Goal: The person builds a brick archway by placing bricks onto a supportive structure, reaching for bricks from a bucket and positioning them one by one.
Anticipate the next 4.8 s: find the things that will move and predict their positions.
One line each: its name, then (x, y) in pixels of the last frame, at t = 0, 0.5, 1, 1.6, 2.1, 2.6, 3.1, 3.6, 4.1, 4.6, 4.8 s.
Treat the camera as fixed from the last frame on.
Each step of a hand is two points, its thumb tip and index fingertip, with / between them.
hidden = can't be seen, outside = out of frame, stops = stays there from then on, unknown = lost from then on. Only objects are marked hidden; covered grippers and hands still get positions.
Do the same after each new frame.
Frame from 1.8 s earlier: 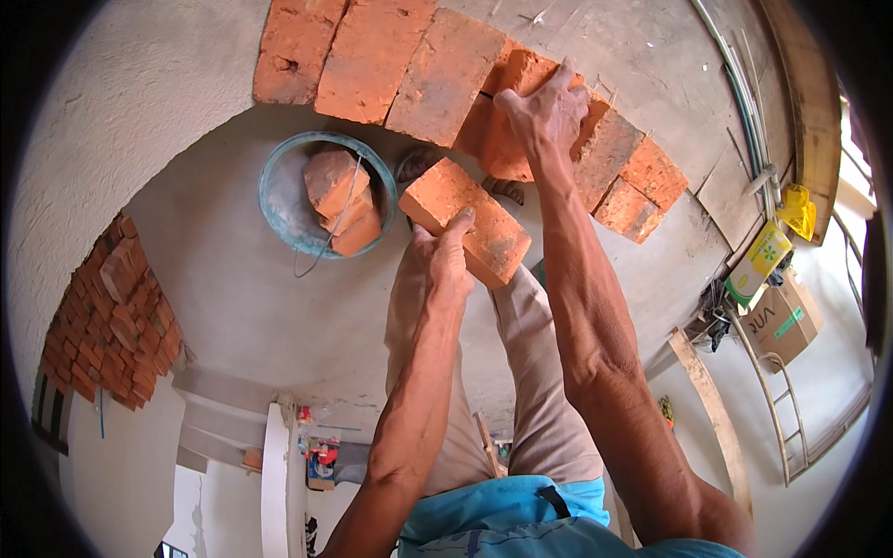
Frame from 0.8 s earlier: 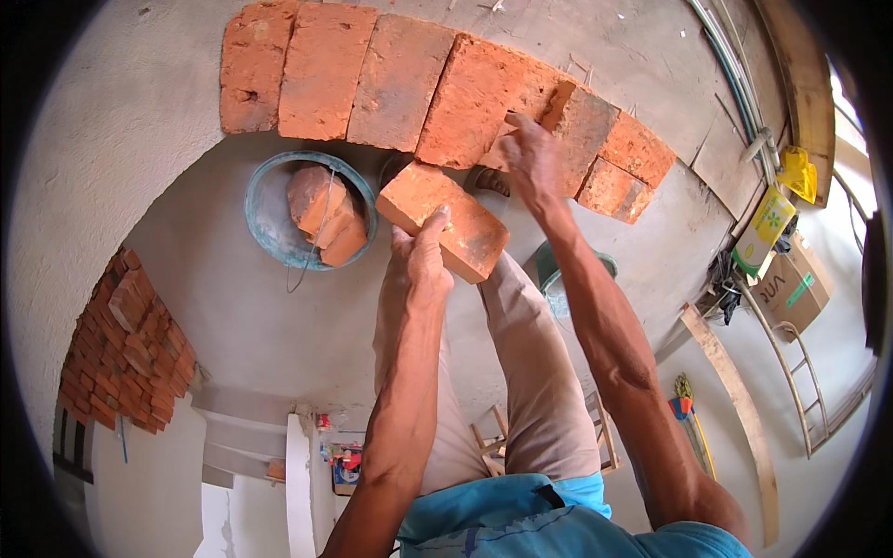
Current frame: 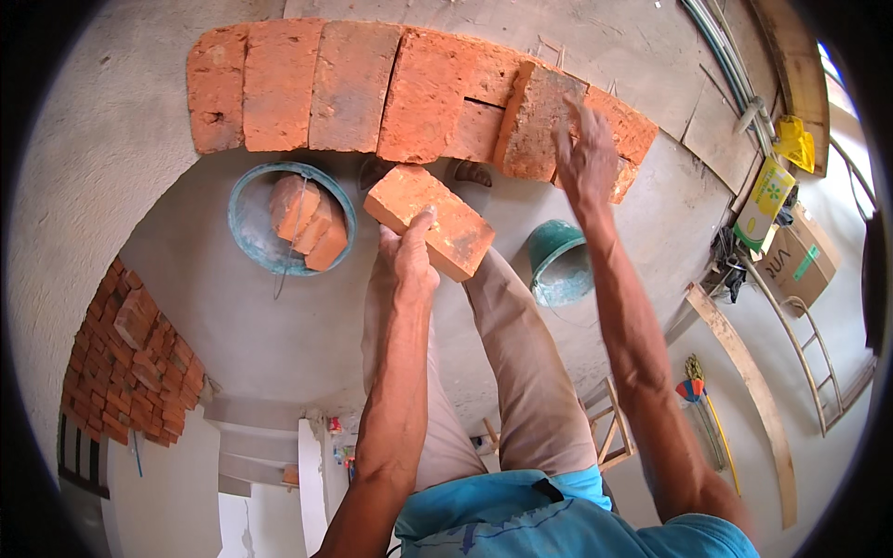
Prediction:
gray-stained brick: (537, 121) (539, 121) (527, 125) (529, 120) (524, 118) (497, 109) stops
pitted orange brick: (624, 123) (624, 123) (624, 123) (624, 123) (624, 123) (624, 123) (624, 123) (624, 123) (603, 119) (604, 120) (611, 122)
right hand: (563, 131)/(572, 98) (559, 82)/(564, 77) (536, 92)/(545, 69) (495, 141)/(563, 100) (495, 135)/(560, 94) (505, 140)/(539, 105) (531, 86)/(531, 57) (563, 91)/(564, 58) (614, 113)/(609, 93) (620, 119)/(620, 96) (634, 130)/(635, 109)

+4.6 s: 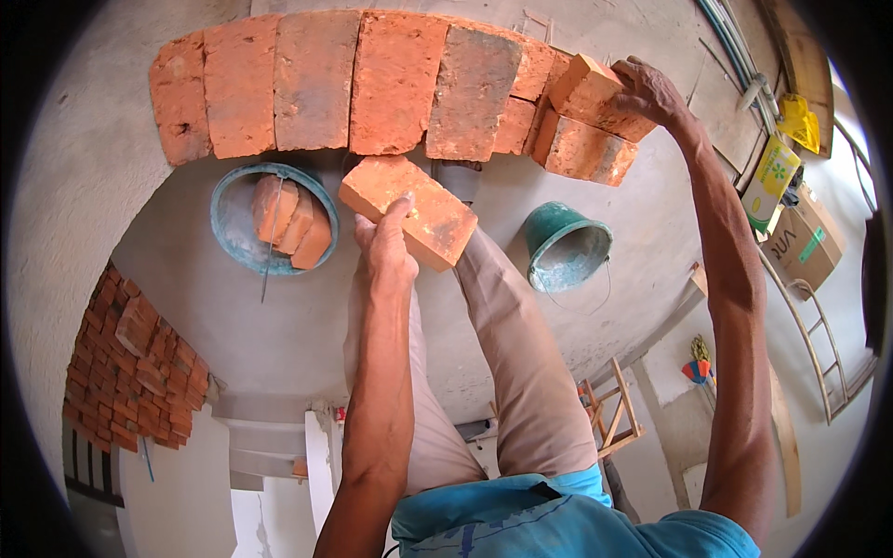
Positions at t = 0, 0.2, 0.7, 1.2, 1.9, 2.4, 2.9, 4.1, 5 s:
pitted orange brick: (600, 98) (607, 100) (624, 100) (549, 116) (545, 118) (559, 139) (460, 88) (469, 88) (469, 88)
orange brick with pale and gray patches: (587, 149) (587, 149) (587, 149) (587, 149) (587, 149) (587, 149) (587, 149) (587, 150) (551, 209)
right hand: (616, 97)/(616, 73) (632, 108)/(633, 86) (643, 95)/(636, 94) (566, 114)/(572, 132) (550, 116)/(569, 131) (577, 145)/(575, 142) (481, 85)/(482, 94) (581, 160)/(587, 119) (541, 250)/(576, 194)

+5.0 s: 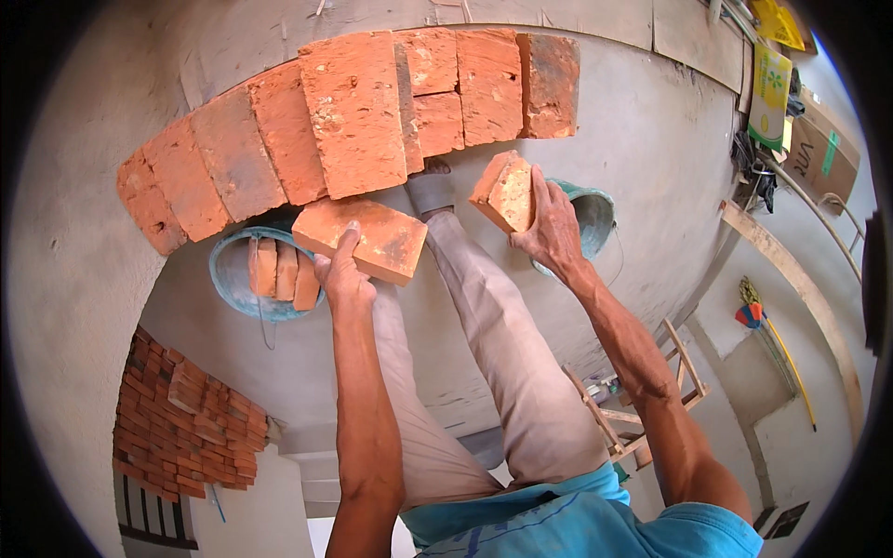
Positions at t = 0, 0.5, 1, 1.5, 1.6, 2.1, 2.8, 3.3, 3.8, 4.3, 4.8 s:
orange brick with pale and gray patches: (511, 194) (521, 199) (519, 169) (531, 64) (527, 58) stops
right hand: (520, 238)/(540, 168) (523, 244)/(552, 179) (536, 215)/(549, 140) (536, 93)/(527, 28) (538, 75)/(521, 21) (528, 67)/(509, 26) (532, 65)/(510, 24) (519, 78)/(501, 28) (382, 144)/(399, 117) (370, 145)/(400, 125) (362, 148)/(384, 138)

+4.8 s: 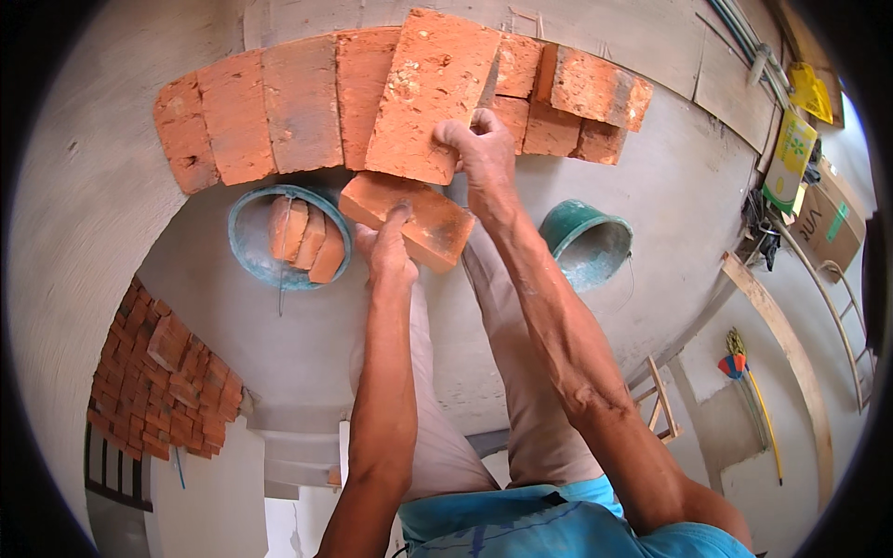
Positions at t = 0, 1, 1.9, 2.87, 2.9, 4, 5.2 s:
orange brick with a dark smudge: (406, 219) (407, 219) (403, 218) (403, 219) (406, 219) (401, 219) (451, 261)
pitted orange brick: (431, 96) (360, 91) stops
orange brick with pale and gray patches: (593, 88) (593, 88) (575, 90) (535, 103) stops
left hand: (406, 203)/(378, 196) (407, 202)/(380, 198) (406, 202)/(376, 200) (405, 203)/(379, 198) (405, 203)/(380, 197) (405, 205)/(373, 201) (460, 271)/(428, 231)
right hand: (439, 129)/(455, 125) (549, 98)/(561, 42) (585, 127)/(602, 60) (558, 100)/(595, 68) (566, 94)/(600, 62) (479, 175)/(467, 179) (471, 229)/(456, 230)

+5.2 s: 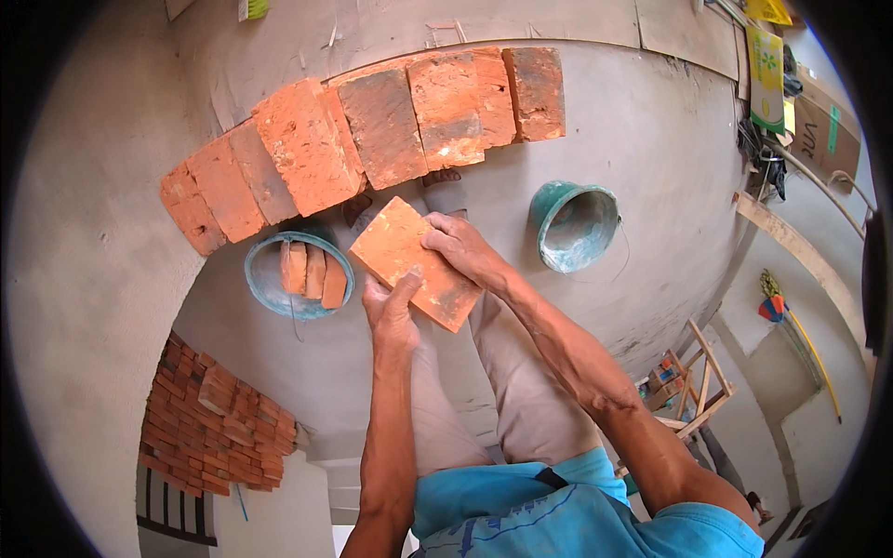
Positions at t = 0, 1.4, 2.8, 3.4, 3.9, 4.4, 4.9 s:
orange brick with a dark smudge: (417, 264) (527, 111) (514, 101) (507, 102) (505, 94) (496, 97) (491, 93)
left hand: (419, 270)/(393, 243) (393, 327)/(368, 308) (390, 326)/(372, 310) (391, 327)/(372, 310) (395, 328)/(375, 310) stops
right hand: (427, 233)/(421, 237) (543, 101)/(538, 96) (556, 122)/(553, 119) (522, 156)/(514, 150) (532, 92)/(541, 70) (519, 70)/(531, 45) (475, 39)/(476, 43)

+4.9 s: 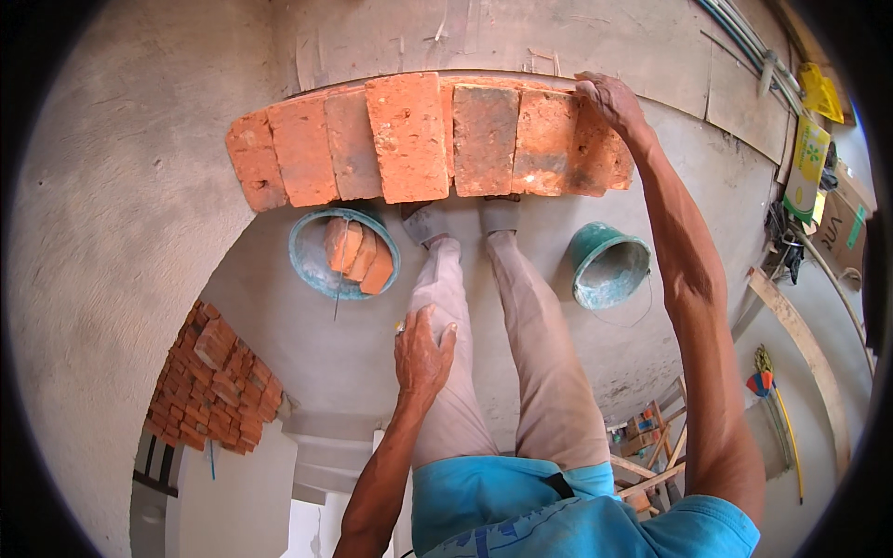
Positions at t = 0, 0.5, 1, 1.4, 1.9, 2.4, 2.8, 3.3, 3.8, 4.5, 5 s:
left hand: (451, 329)/(431, 307) (458, 328)/(438, 307) (472, 303)/(447, 283) (453, 212)/(486, 209) (454, 169)/(475, 143) (454, 171)/(468, 145) (450, 171)/(472, 144) (453, 213)/(474, 216) (448, 156)/(367, 144) (442, 106)/(356, 94) (441, 108)/(360, 96)
right hand: (582, 82)/(579, 84) (562, 89)/(574, 99) (548, 79)/(550, 80) (483, 75)/(495, 79) (487, 77)/(501, 82) (479, 78)/(509, 88) (486, 75)/(507, 87) (504, 127)/(498, 92) (473, 282)/(465, 258) (598, 181)/(587, 186) (594, 186)/(591, 189)

